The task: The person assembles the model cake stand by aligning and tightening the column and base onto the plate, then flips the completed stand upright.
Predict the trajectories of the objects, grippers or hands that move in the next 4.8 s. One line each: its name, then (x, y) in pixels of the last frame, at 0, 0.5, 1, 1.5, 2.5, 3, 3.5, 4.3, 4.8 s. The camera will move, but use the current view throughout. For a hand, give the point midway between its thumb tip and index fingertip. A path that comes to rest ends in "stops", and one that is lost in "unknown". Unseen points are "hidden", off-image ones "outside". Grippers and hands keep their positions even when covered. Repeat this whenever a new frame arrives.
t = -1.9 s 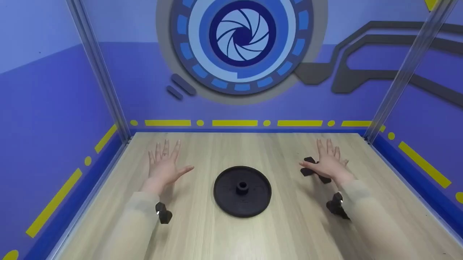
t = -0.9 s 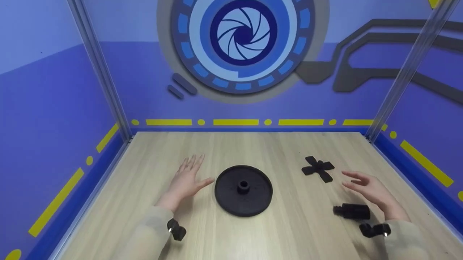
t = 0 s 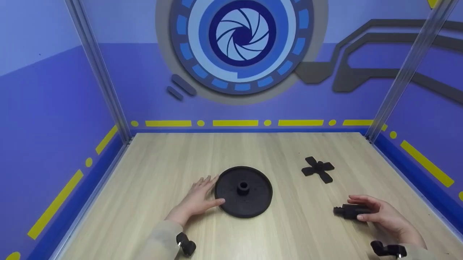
black threaded column: (352, 212) (353, 211) (350, 205) (325, 191) (265, 175) (248, 172) (245, 177) stops
right hand: (354, 208) (354, 213) (350, 207) (329, 192) (270, 170) (255, 170) (250, 174) stops

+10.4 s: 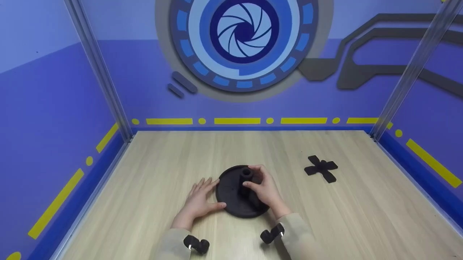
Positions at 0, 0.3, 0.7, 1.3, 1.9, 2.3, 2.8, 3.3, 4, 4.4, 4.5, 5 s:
right hand: (248, 177) (249, 178) (250, 173) (249, 175) (249, 177) (249, 177) (249, 177) (248, 177) (249, 177) (255, 174) (261, 172) (291, 165)

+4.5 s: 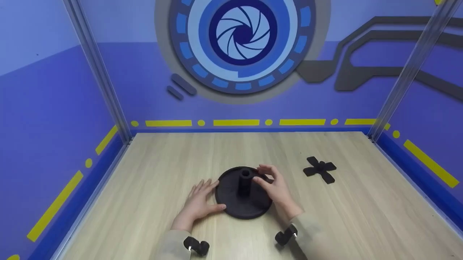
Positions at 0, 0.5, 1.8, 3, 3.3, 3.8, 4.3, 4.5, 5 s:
black cross-shaped base: (320, 169) (320, 169) (320, 168) (311, 165) (303, 162) (292, 158) (285, 159) (282, 158) (269, 161)
right hand: (260, 173) (290, 167) (327, 176) (320, 172) (313, 169) (304, 167) (300, 165) (298, 162) (284, 161)

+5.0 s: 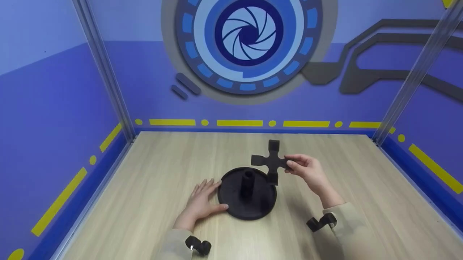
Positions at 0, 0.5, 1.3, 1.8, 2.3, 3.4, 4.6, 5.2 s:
black cross-shaped base: (273, 162) (257, 161) (249, 169) stops
right hand: (288, 162) (272, 162) (264, 168) (263, 170) (264, 173) (260, 183) (268, 169) (267, 175)

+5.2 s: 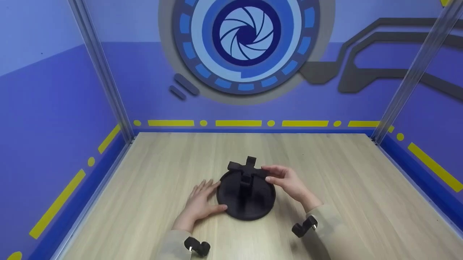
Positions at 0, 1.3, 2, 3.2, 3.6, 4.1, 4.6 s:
right hand: (266, 175) (255, 184) (268, 164) (265, 174) (264, 176) (262, 180) (258, 183)

